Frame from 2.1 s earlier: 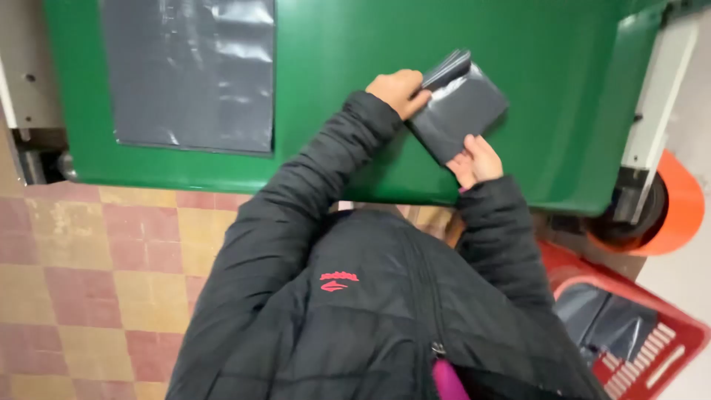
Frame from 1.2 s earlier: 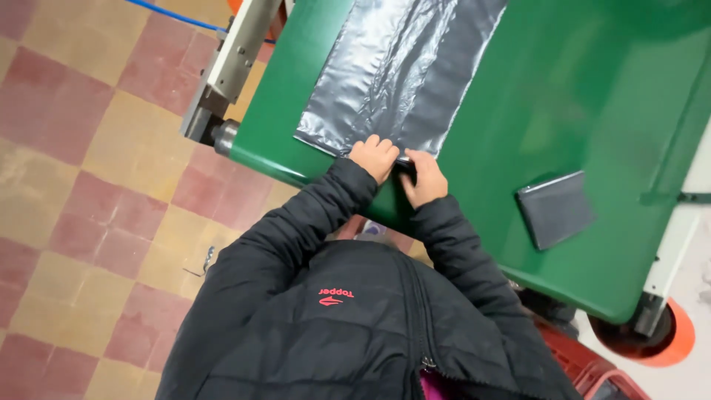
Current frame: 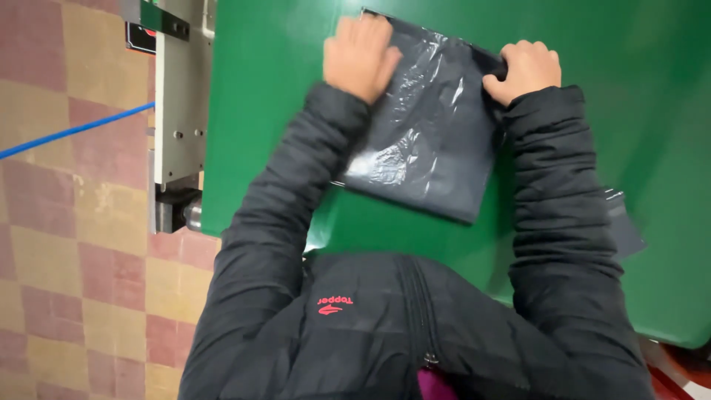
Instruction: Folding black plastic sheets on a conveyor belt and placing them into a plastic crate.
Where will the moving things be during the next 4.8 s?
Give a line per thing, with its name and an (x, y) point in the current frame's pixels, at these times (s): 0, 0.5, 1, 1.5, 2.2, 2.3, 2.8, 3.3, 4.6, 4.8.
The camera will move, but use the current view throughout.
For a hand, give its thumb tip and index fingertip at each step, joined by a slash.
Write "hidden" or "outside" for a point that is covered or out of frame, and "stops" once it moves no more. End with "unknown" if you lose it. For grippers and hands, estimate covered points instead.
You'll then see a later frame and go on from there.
black plastic sheet: (622, 226) (622, 226) (622, 226) (622, 226) (622, 226) (625, 234) (643, 279) (666, 336) hidden hidden
black plastic sheet: (422, 120) (400, 141) (403, 166) (428, 179) (521, 232) (569, 240) (574, 235) (632, 277) hidden hidden
left hand: (400, 55)/(389, 32) (303, 79)/(355, 88) (334, 183)/(334, 185) (402, 156)/(394, 182) (498, 230)/(496, 214) (554, 228)/(550, 210) (591, 213)/(571, 196) (626, 291)/(660, 298) (526, 336)/(506, 327) (467, 282)/(446, 280)
right hand: (491, 74)/(508, 56) (437, 195)/(430, 189) (443, 205)/(437, 200) (420, 218)/(419, 206) (536, 242)/(565, 229) (595, 245)/(633, 246) (608, 241)/(652, 251) (665, 329)/outside outside (552, 327)/(547, 314)

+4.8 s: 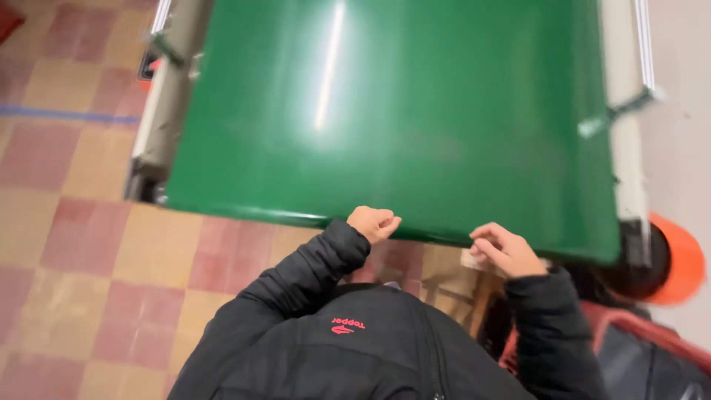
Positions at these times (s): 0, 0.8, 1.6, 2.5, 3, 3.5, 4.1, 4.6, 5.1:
black plastic sheet: hidden (263, 23) (266, 102) (287, 104) (325, 101) (315, 90) (299, 107) (304, 121) (322, 135)
left hand: (400, 220)/(384, 226) (303, 180)/(294, 160) (297, 224)/(297, 191) (252, 158)/(250, 153) (280, 59)/(271, 54) (325, 72)/(326, 72) (262, 125)/(247, 110) (298, 182)/(298, 177) (320, 186)/(320, 181)
right hand: (479, 242)/(474, 238) (387, 149)/(387, 148) (343, 196)/(360, 172) (376, 168)/(375, 161) (361, 58)/(368, 44) (351, 62)/(351, 52) (352, 146)/(348, 143) (306, 176)/(297, 146) (321, 192)/(310, 179)

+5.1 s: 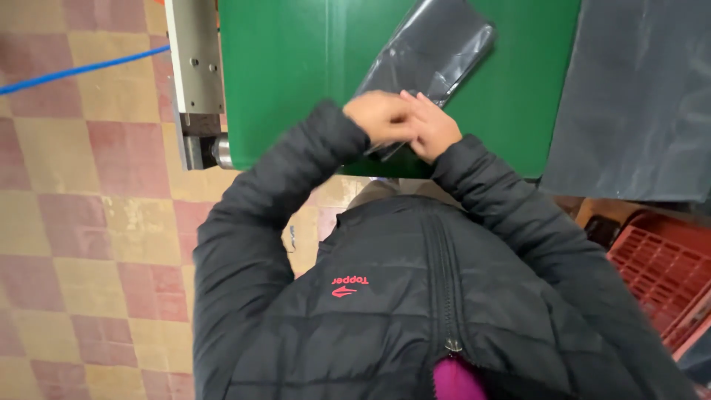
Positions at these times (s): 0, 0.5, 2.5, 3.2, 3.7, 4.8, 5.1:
black plastic sheet: (424, 67) (446, 53) (440, 51) (440, 51) (440, 51) (469, 71) (468, 84)
black plastic sheet: (639, 89) (639, 89) outside (710, 24) (698, 75) (485, 57) (484, 79)
left hand: (413, 131)/(410, 122) (395, 45)/(383, 50) outside (577, 80)/(609, 37) (644, 61)/(625, 73) (449, 31)/(424, 12) (448, 49)/(431, 28)
right hand: (408, 133)/(395, 118) (474, 90)/(468, 82) outside (680, 82)/(685, 76) (615, 133)/(610, 123) (481, 76)/(514, 48) (481, 94)/(558, 47)

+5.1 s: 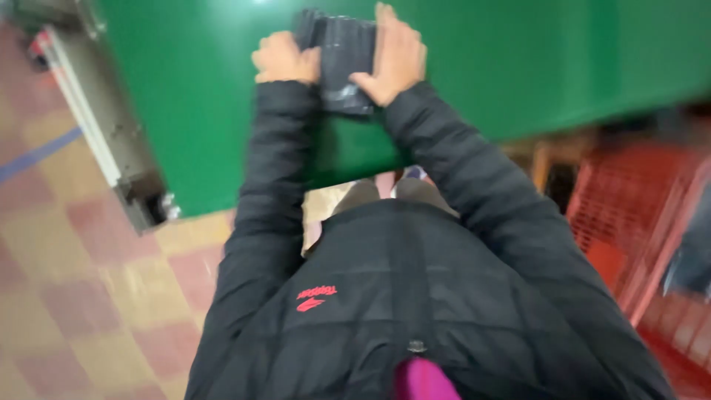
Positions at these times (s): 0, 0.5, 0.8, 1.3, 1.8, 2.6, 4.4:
black plastic sheet: (342, 71) (637, 122) outside hidden hidden hidden hidden
black plastic sheet: (345, 62) (649, 113) outside (656, 195) (662, 182) hidden hidden
black plastic sheet: hidden hidden hidden hidden outside (518, 18) outside
left hand: (314, 51)/(290, 42) (626, 98)/(695, 70) outside (656, 190)/(669, 180) (665, 183)/(671, 172) (469, 129)/(474, 95) outside
right hand: (353, 74)/(385, 5) (638, 128)/(678, 92) outside (652, 200)/(652, 188) (661, 193)/(660, 202) (551, 91)/(529, 88) unknown

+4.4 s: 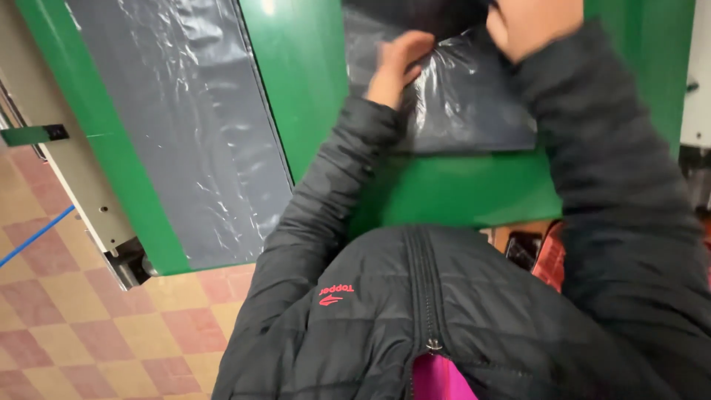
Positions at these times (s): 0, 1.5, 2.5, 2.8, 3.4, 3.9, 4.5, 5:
black plastic sheet: (444, 72) (489, 130) stops
black plastic sheet: (187, 111) (187, 111) (224, 189) (240, 175) (253, 97) (233, 125) (226, 157) (287, 130)
left hand: (409, 54)/(427, 38) (454, 118)/(434, 105) (228, 269)/(218, 259) (184, 238)/(182, 228) (139, 56)/(128, 54) (152, 107)/(189, 90) (192, 207)/(168, 190) (246, 112)/(258, 139)

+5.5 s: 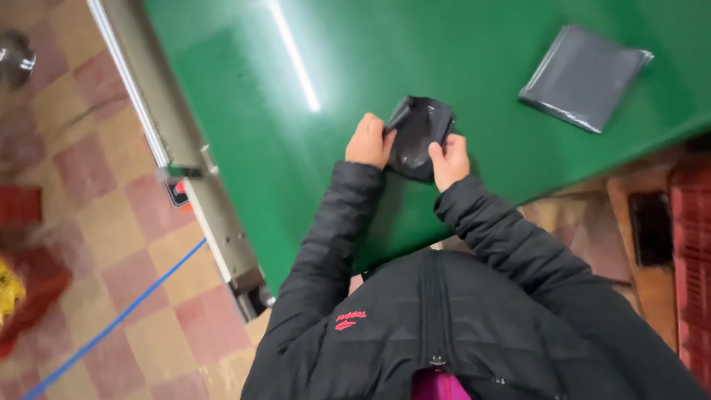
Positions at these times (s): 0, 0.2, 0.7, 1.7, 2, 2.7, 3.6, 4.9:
black plastic sheet: (583, 78) (583, 78) hidden hidden outside hidden hidden hidden
black plastic sheet: (420, 138) (525, 110) (600, 80) outside outside outside hidden hidden
black plastic sheet: hidden hidden hidden hidden hidden hidden outside (498, 72)
left hand: (393, 126)/(377, 124) (493, 103)/(478, 98) (587, 57)/(565, 41) outside outside (632, 222)/(607, 227) (429, 237)/(409, 234) (437, 57)/(438, 59)
right hand: (436, 141)/(443, 134) (551, 107)/(590, 90) (621, 73)/(659, 59) unknown

